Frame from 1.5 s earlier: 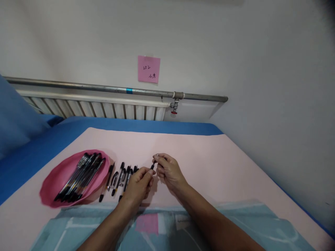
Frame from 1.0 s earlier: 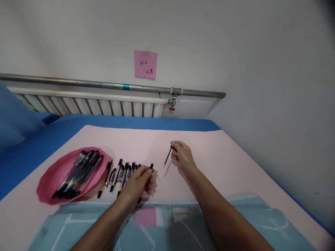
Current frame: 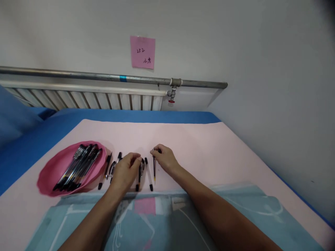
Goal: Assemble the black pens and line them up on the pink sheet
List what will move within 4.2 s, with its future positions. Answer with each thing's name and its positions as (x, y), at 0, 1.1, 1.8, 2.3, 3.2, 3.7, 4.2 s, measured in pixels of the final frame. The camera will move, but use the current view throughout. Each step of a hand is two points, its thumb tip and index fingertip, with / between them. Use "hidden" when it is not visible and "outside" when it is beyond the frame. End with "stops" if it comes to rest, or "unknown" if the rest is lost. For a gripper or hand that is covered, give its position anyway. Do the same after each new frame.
thin black ink refill: (154, 169) (154, 172) (146, 173) stops
left hand: (141, 157)/(142, 157) (141, 162)/(144, 163) (129, 155)/(131, 155) (129, 156)/(131, 158) (122, 153)/(123, 154) (81, 151)/(83, 152) unknown
right hand: (152, 151)/(153, 153) (154, 162)/(155, 163) (148, 171)/(148, 172) (152, 182)/(154, 182) (152, 169)/(149, 165) (153, 163)/(148, 162) (154, 161)/(150, 159)

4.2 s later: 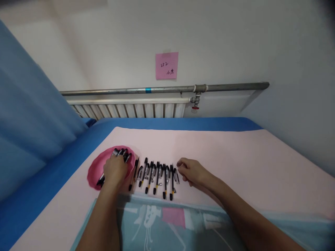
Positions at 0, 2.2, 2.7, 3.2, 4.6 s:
small metal pen tip: hidden (198, 159) (206, 166) (207, 167) (203, 166)
right hand: (180, 170)/(177, 168) (218, 155)/(216, 154) (206, 161)/(208, 166) (207, 160)/(207, 165) (206, 160)/(205, 164)

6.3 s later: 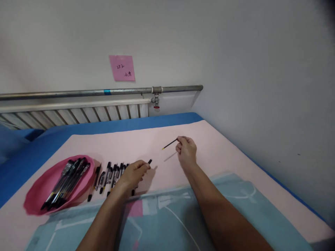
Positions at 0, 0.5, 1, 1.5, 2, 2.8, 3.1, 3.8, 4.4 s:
clear pen barrel with black ends: (140, 172) (144, 174) (146, 177) (146, 177) (142, 177) stops
thin black ink refill: (170, 144) (154, 161) (150, 170) (148, 174) (144, 176) stops
clear pen cap with black clip: hidden hidden hidden hidden hidden (149, 172) (151, 170) (151, 164) (147, 171)
left hand: (149, 164)/(150, 169) (145, 162)/(144, 169) (137, 159)/(137, 163) (130, 157)/(130, 161) (130, 157)/(130, 162) (131, 158)/(131, 162) (131, 159)/(131, 163) (132, 161)/(132, 164) (132, 161)/(132, 165)
right hand: (179, 137)/(183, 138) (157, 149)/(159, 149) (151, 156)/(151, 157) (149, 162)/(149, 162) (144, 171)/(144, 172) (146, 174)/(146, 174) (149, 172)/(145, 174) (151, 168)/(146, 161) (150, 170)/(146, 169)

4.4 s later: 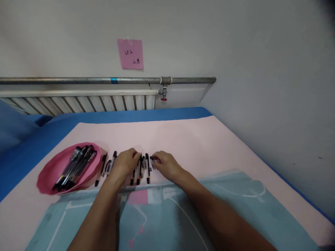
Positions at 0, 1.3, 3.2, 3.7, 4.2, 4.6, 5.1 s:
small metal pen tip: hidden hidden (165, 150) (161, 151) (159, 151) stops
left hand: (139, 152)/(138, 156) (84, 152)/(84, 153) (166, 157)/(166, 163) (162, 155)/(162, 163) (159, 154)/(162, 160) (160, 155)/(160, 161) (159, 155)/(159, 163)
right hand: (156, 162)/(152, 161) (153, 154)/(151, 157) (169, 141)/(170, 143) (161, 146)/(162, 151) (159, 147)/(161, 150) stops

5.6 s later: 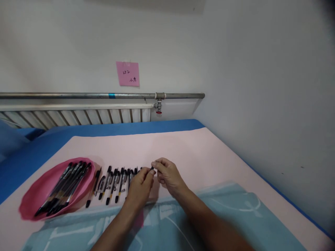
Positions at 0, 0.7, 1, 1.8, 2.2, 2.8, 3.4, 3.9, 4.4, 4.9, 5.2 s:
clear pen barrel with black ends: (147, 178) (149, 182) (147, 184) (146, 182) (144, 186) (155, 182) (152, 183) stops
thin black ink refill: hidden (159, 165) (168, 161) (152, 168) (152, 168) (160, 169) (154, 175) (156, 182) stops
clear pen cap with black clip: hidden (167, 162) (179, 156) hidden hidden hidden hidden (156, 173) (155, 173) hidden hidden
left hand: (154, 169)/(154, 178) (159, 171)/(159, 177) (158, 174)/(157, 182) (157, 170)/(148, 178) (156, 171)/(151, 178) (138, 162)/(139, 169) (139, 163)/(139, 170) (138, 163)/(138, 170) (137, 164)/(138, 171) stops
right hand: (153, 162)/(156, 165) (163, 154)/(163, 155) (178, 147)/(179, 149) (158, 159)/(160, 162) (151, 165)/(154, 167) (157, 162)/(161, 165) (150, 169)/(152, 172) (153, 176)/(153, 178) (151, 174)/(151, 177) (151, 173)/(153, 178) (155, 178)/(155, 181)

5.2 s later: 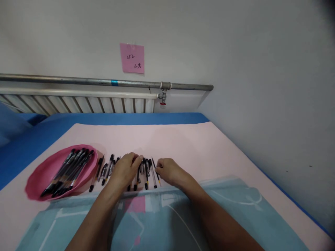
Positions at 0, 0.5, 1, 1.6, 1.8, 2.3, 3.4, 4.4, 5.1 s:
capped black pen: hidden hidden hidden hidden hidden hidden hidden (79, 146) (157, 163)
left hand: (142, 155)/(140, 162) (141, 156)/(140, 162) (141, 156)/(140, 162) (141, 158)/(139, 162) (140, 159)/(139, 162) (141, 159)/(139, 162) (112, 150)/(111, 153) (85, 141)/(85, 142) (160, 161)/(160, 157)
right hand: (158, 169)/(158, 171) (159, 176)/(158, 180) (159, 168)/(158, 172) (154, 165)/(149, 162) (154, 165)/(148, 163) (161, 162)/(157, 155) (156, 161)/(152, 157) (161, 154)/(157, 154) (160, 151)/(156, 158)

